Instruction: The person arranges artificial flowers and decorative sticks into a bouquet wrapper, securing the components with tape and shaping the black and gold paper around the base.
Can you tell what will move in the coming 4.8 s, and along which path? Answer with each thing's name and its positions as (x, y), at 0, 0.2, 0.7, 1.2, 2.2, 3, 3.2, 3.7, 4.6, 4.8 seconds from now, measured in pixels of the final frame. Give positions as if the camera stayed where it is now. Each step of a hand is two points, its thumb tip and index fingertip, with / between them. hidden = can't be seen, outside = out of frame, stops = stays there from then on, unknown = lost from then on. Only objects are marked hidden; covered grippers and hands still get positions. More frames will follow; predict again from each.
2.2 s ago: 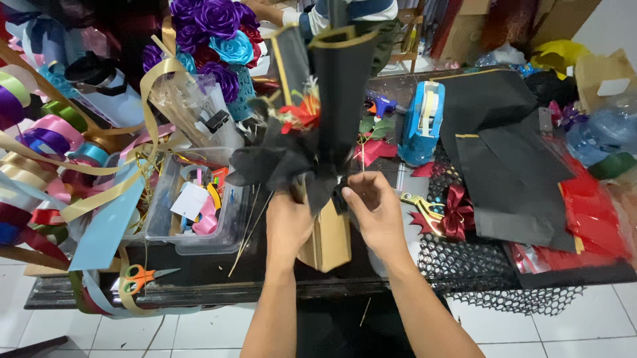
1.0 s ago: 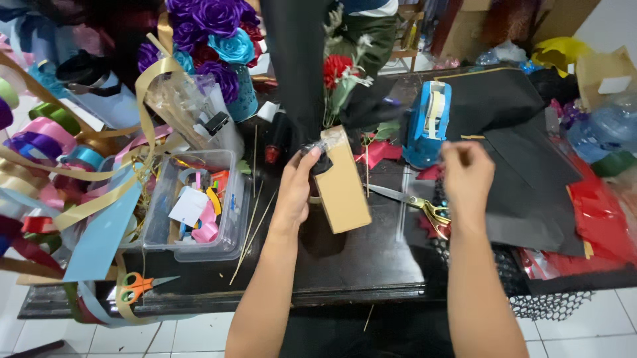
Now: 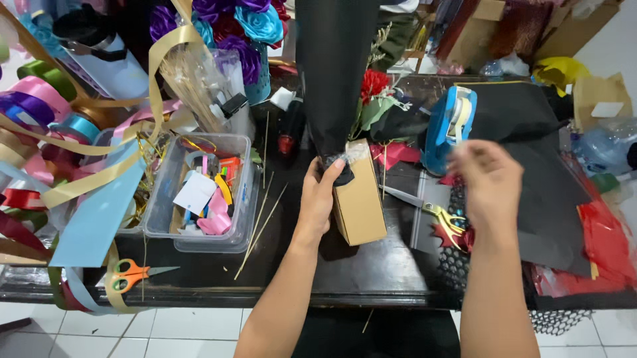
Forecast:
red flower bouquet with black wrap and cardboard base: (343, 124) (346, 126) (347, 120) (340, 121) (403, 133) (423, 171) (421, 175) (413, 207) (398, 209) (406, 185)
strip of clear tape: (453, 151) (364, 175) (348, 161) (345, 156) hidden hidden hidden hidden hidden hidden
left hand: (340, 161)/(339, 157) (354, 153)/(331, 149) (351, 158)/(332, 146) (356, 154)/(320, 151) (245, 151)/(281, 125) (312, 160)/(310, 165) (312, 170)/(312, 173) (315, 176)/(320, 178) (282, 151)/(285, 152) (302, 162)/(305, 166)
right hand: (456, 147)/(456, 146) (373, 189)/(368, 165) (357, 164)/(361, 155) (354, 156)/(372, 162) (428, 215)/(477, 159) (492, 234)/(508, 172) (491, 235)/(504, 178) (501, 245)/(493, 183) (483, 243)/(467, 189) (483, 237)/(490, 183)

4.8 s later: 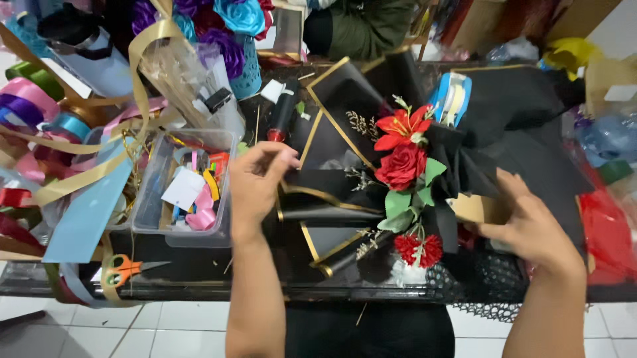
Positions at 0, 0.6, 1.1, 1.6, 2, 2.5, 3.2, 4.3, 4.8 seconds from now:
red flower bouquet with black wrap and cardboard base: (403, 174) (408, 102) (370, 117) (378, 108) (374, 126) (381, 113) (375, 128) (384, 92) (390, 134)
left hand: (289, 151)/(293, 154) (354, 177)/(346, 164) (317, 159)/(314, 147) (352, 179)/(333, 154) (343, 171)/(326, 146) (373, 187)/(332, 132) (340, 133)/(301, 136) (248, 110)/(266, 66) (221, 181)/(232, 118)
right hand: (481, 227)/(491, 172) (385, 194)/(447, 155) (354, 208)/(408, 168) (348, 198)/(407, 163) (359, 214)/(387, 182) (361, 196)/(395, 165) (479, 124)/(437, 114) (591, 96)/(511, 43) outside/(543, 110)

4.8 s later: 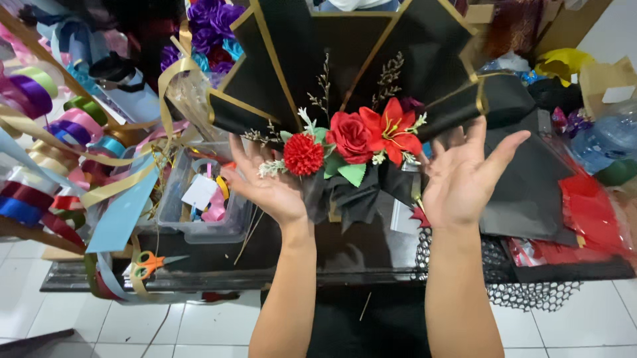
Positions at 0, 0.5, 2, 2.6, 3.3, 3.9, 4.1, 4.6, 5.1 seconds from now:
red flower bouquet with black wrap and cardboard base: (348, 129) (356, 153) (349, 144) (352, 144) (354, 151) (354, 146) (352, 145) (357, 147) (357, 156)
left hand: (224, 175)/(233, 132) (212, 209)/(199, 165) (316, 188)/(292, 158) (310, 177)/(302, 164) (317, 197)/(316, 175) (320, 195)/(314, 170) (309, 193)/(299, 160) (311, 174)/(302, 159) (298, 210)/(297, 185)
right hand: (526, 140)/(464, 103) (581, 173)/(530, 105) (344, 177)/(343, 167) (355, 183)/(357, 178) (394, 179)/(395, 172) (360, 180)/(358, 171) (361, 185)/(358, 173) (352, 204)/(327, 210) (364, 176)/(359, 180)

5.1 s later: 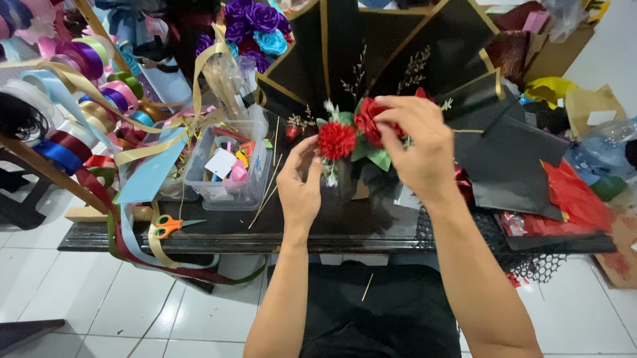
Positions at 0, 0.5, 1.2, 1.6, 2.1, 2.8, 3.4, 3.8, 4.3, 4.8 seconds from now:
red flower bouquet with black wrap and cardboard base: (370, 114) (372, 113) (373, 113) (375, 109) (376, 108) (378, 107) (381, 110) (379, 112) (383, 112) (357, 121)
left hand: (319, 157)/(319, 135) (332, 145)/(326, 128) (333, 145)/(329, 129) (338, 144)/(332, 128) (337, 134)/(330, 119) (338, 132)/(330, 119) (331, 134)/(326, 122) (316, 157)/(320, 137) (339, 155)/(321, 131) (334, 126)/(315, 145)
right hand: (378, 123)/(375, 122) (382, 141)/(388, 126) (391, 128)/(383, 121) (376, 132)/(378, 130) (373, 143)/(374, 133) (405, 138)/(401, 126) (501, 134)/(486, 134) (485, 164)/(452, 148) (492, 157)/(444, 125) (482, 138)/(427, 123)

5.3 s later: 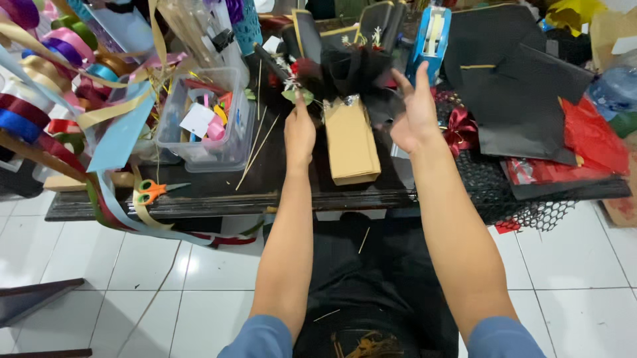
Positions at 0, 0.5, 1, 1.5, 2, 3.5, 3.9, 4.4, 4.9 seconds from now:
red flower bouquet with black wrap and cardboard base: (346, 85) (349, 84) (363, 84) stops
black paper sheet with gold border: (520, 107) (520, 107) (520, 107) (520, 107) (533, 96) (632, 76) (635, 65) (486, 120) (419, 172)
black paper sheet with gold border: hidden hidden hidden hidden hidden (478, 132) (505, 140) stops
left hand: (297, 90)/(302, 104) (313, 120)/(312, 116) (359, 142)/(341, 120) (341, 147)/(333, 131) (321, 135)/(333, 135) (444, 162)/(436, 158) (487, 168)/(470, 137) (421, 173)/(416, 164) (350, 141)/(363, 136)
right hand: (430, 60)/(396, 67) (420, 105)/(414, 98) (375, 154)/(392, 128) (471, 140)/(477, 131) (493, 146)/(499, 148) outside (546, 146)/(538, 141) (479, 168)/(505, 141) (448, 211)/(447, 186)

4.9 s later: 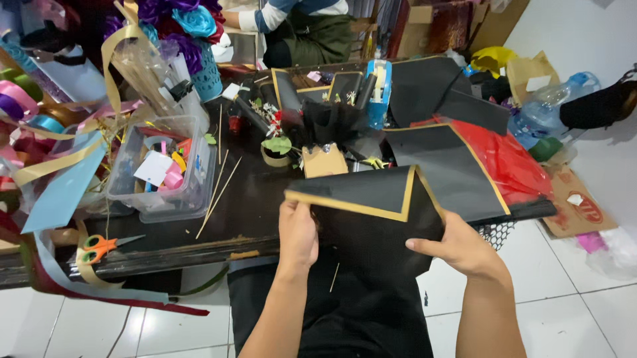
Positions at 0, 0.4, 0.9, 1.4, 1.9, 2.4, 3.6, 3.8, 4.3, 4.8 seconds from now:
black paper sheet with gold border: (366, 219) (342, 209) (285, 212) (328, 209) (312, 248) (302, 223) (295, 241) (299, 246) (303, 240) (312, 241)
left hand: (310, 181)/(322, 176) (299, 183)/(288, 170) (295, 223)/(290, 180) (276, 217)/(284, 213) (292, 198)/(282, 192) (287, 197)/(274, 199) (301, 214)/(294, 198) (304, 213)/(295, 198) (296, 214)/(284, 200) (291, 213)/(280, 202)
right hand: (406, 242)/(403, 219) (389, 206)/(387, 209) (291, 266)/(280, 221) (352, 150)/(365, 118) (309, 181)/(309, 167) (318, 167)/(332, 150) (309, 200)/(304, 201) (312, 199)/(307, 202) (320, 189)/(318, 192) (343, 172)/(341, 171)

